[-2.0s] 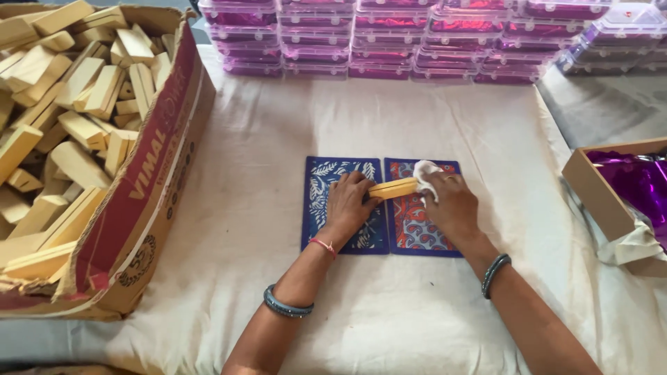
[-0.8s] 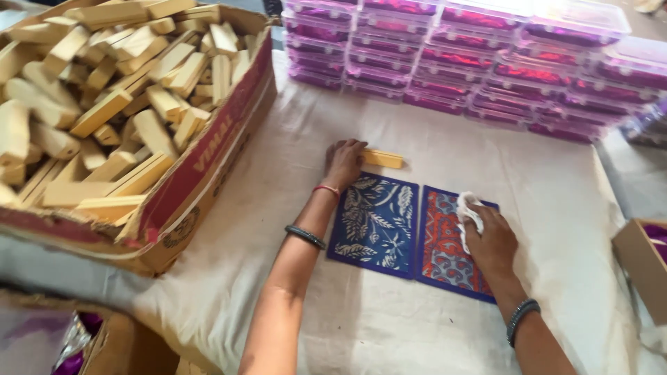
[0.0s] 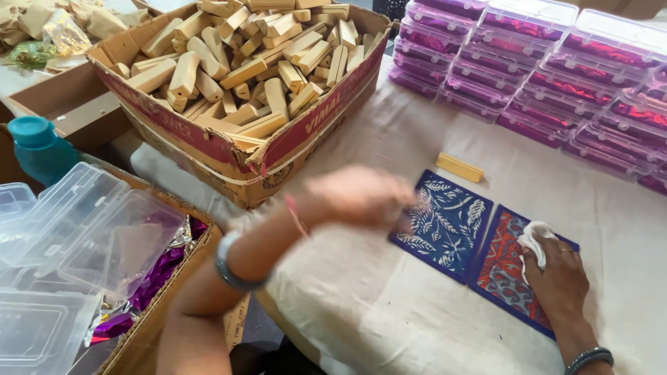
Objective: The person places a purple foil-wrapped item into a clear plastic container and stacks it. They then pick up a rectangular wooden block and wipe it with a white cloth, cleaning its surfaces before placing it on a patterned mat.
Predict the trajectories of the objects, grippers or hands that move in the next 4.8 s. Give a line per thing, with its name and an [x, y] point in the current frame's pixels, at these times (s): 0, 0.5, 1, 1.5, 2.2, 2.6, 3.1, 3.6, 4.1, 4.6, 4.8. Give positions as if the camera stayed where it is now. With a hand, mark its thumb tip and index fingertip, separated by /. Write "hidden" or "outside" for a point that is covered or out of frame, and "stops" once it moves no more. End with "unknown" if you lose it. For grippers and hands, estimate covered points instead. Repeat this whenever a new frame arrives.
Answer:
rounded wooden block: [184, 75] [189, 70] [192, 66] [468, 70] [525, 241] [516, 250] [515, 250] [505, 249] [514, 249] [507, 242] [495, 243]
white wiping cloth: [536, 242] [536, 243] [536, 243] [540, 248] [574, 240] [569, 243] [497, 242] [515, 242] [550, 257] [539, 244] [512, 241]
left hand: [402, 228]/[419, 203] [227, 72]/[214, 47] [193, 84]/[191, 69] [416, 77]/[444, 71] [488, 253]/[494, 234] [487, 262]/[506, 222] [483, 260]/[502, 208] [485, 262]/[503, 211] [496, 253]/[505, 235] [493, 258]/[492, 239] [480, 254]/[485, 242]
right hand: [527, 250]/[535, 234] [528, 254]/[538, 238] [528, 251]/[540, 239] [535, 253]/[546, 240] [568, 245]/[581, 235] [562, 247]/[573, 237] [492, 259]/[490, 243] [512, 263]/[510, 247] [548, 262]/[552, 252] [534, 262]/[536, 245] [508, 261]/[513, 241]

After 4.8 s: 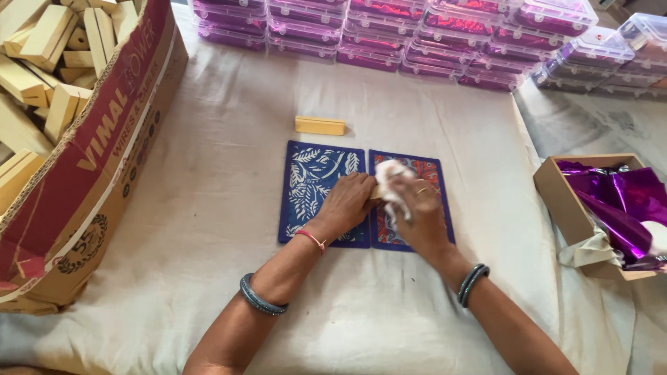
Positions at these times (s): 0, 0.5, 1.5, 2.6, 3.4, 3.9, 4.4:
rounded wooden block: [380, 192] [390, 186] [394, 176] [385, 178] [386, 180] [384, 179] [378, 183]
white wiping cloth: [393, 182] [414, 175] [380, 189] [413, 170] [417, 171] [414, 173] [392, 178]
left hand: [371, 203]/[371, 190] [382, 197]/[368, 190] [370, 205]/[368, 182] [375, 180]/[368, 181] [373, 193]/[365, 185] [378, 196]/[370, 171] [375, 196]/[368, 180]
right hand: [397, 201]/[394, 182] [413, 186]/[412, 172] [387, 209]/[378, 189] [412, 184]/[411, 164] [409, 186]/[412, 165] [408, 184]/[413, 166] [391, 201]/[386, 175]

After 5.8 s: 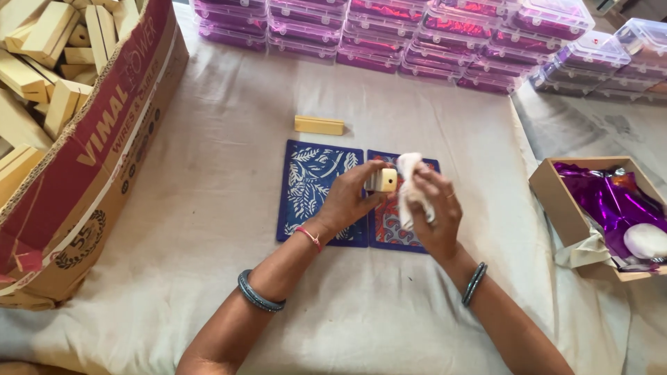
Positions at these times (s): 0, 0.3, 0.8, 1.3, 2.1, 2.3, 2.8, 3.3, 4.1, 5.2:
rounded wooden block: [382, 180] [375, 186] [393, 167] [387, 167] [385, 191] [386, 188] [383, 185] [387, 186] [395, 183] [380, 178]
white wiping cloth: [412, 185] [391, 185] [411, 181] [399, 196] [400, 185] [387, 192] [408, 185] [384, 187] [378, 186] [409, 188]
left hand: [387, 196]/[385, 163] [376, 198]/[385, 163] [377, 188]/[381, 151] [389, 200]/[380, 158] [382, 210]/[371, 194] [375, 206]/[376, 184] [375, 199]/[381, 175] [368, 199]/[372, 142] [363, 198]/[367, 143] [377, 191]/[371, 171]
right hand: [411, 191]/[415, 174] [385, 203]/[385, 179] [407, 183]/[409, 168] [395, 197]/[393, 179] [403, 193]/[398, 181] [394, 202]/[384, 190] [408, 191]/[405, 178] [390, 204]/[381, 183] [380, 209]/[367, 185] [396, 188]/[406, 164]

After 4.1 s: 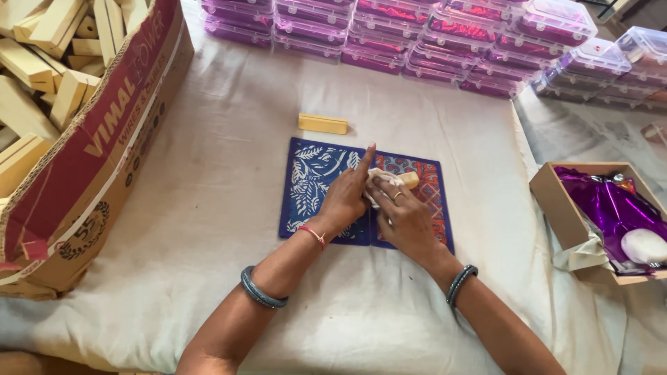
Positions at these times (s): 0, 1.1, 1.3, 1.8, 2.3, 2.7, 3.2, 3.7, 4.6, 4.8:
rounded wooden block: [398, 182] [383, 177] [385, 176] [396, 176] [387, 179] [381, 181] [384, 177] [381, 174] [375, 169] [386, 168]
white wiping cloth: [381, 184] [412, 187] [406, 179] [378, 180] [411, 183] [401, 193] [414, 189] [388, 192] [405, 183] [418, 176]
left hand: [366, 197]/[370, 142] [379, 190]/[374, 170] [384, 187]/[370, 183] [374, 190]/[370, 179] [381, 192]/[377, 176] [390, 192]/[387, 170] [382, 189]/[386, 163] [386, 194]/[391, 171] [368, 160]/[362, 152] [375, 166]/[370, 167]
right hand: [383, 208]/[371, 183] [398, 188]/[409, 163] [400, 186]/[405, 166] [387, 200]/[379, 175] [398, 187]/[411, 159] [387, 197]/[403, 182] [408, 188]/[417, 179] [387, 202]/[385, 180] [388, 191]/[403, 168] [408, 177]/[413, 161]

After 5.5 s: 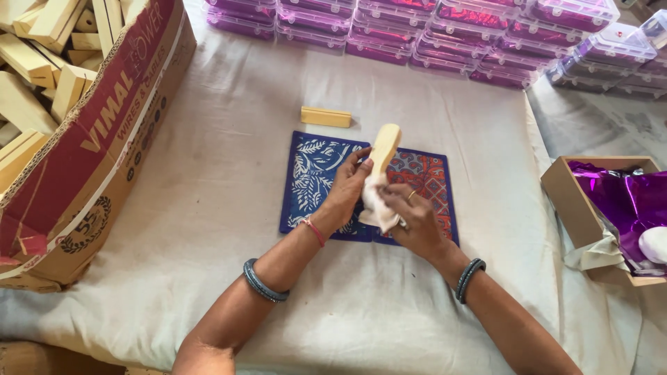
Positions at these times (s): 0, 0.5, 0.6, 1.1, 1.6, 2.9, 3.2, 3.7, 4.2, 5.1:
rounded wooden block: [382, 154] [393, 169] [389, 169] [383, 170] [386, 188] [373, 186] [370, 185] [369, 182] [382, 182] [373, 176]
white wiping cloth: [377, 202] [432, 178] [430, 176] [403, 181] [406, 172] [375, 185] [375, 186] [371, 183] [405, 176] [388, 172]
left hand: [371, 159]/[377, 152] [383, 169]/[376, 164] [384, 175]/[373, 163] [367, 189]/[371, 154] [366, 197]/[373, 150] [366, 197]/[367, 142] [365, 197]/[368, 142] [366, 197]/[368, 143] [371, 183]/[367, 150] [368, 186]/[361, 173]
right hand: [388, 213]/[385, 190] [451, 166]/[455, 157] [443, 166]/[450, 153] [392, 196]/[410, 174] [420, 182]/[410, 169] [395, 200]/[370, 186] [396, 202]/[369, 189] [393, 199]/[367, 185] [394, 199]/[396, 174] [393, 199]/[375, 179]

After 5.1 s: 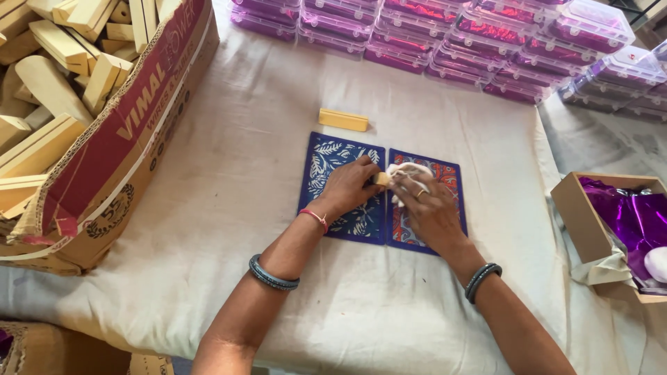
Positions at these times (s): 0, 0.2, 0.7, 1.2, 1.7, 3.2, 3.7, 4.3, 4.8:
rounded wooden block: [388, 179] [397, 180] [401, 177] [400, 177] [402, 180] [391, 181] [388, 181] [401, 175] [389, 175]
white wiping cloth: [404, 176] [423, 172] [397, 176] [426, 185] [437, 186] [414, 179] [403, 176] [438, 168] [412, 174]
left hand: [383, 189]/[376, 176] [384, 189]/[377, 177] [380, 188]/[376, 176] [385, 184]/[390, 160] [389, 191]/[383, 174] [382, 195]/[376, 165] [380, 195]/[378, 152] [390, 174]/[383, 160] [384, 188]/[382, 172]
right hand: [408, 202]/[392, 182] [424, 195]/[411, 174] [398, 201]/[386, 174] [426, 184]/[429, 166] [438, 177]/[444, 171] [420, 194]/[414, 170] [407, 189]/[406, 167] [431, 173]/[443, 161] [415, 186]/[414, 164]

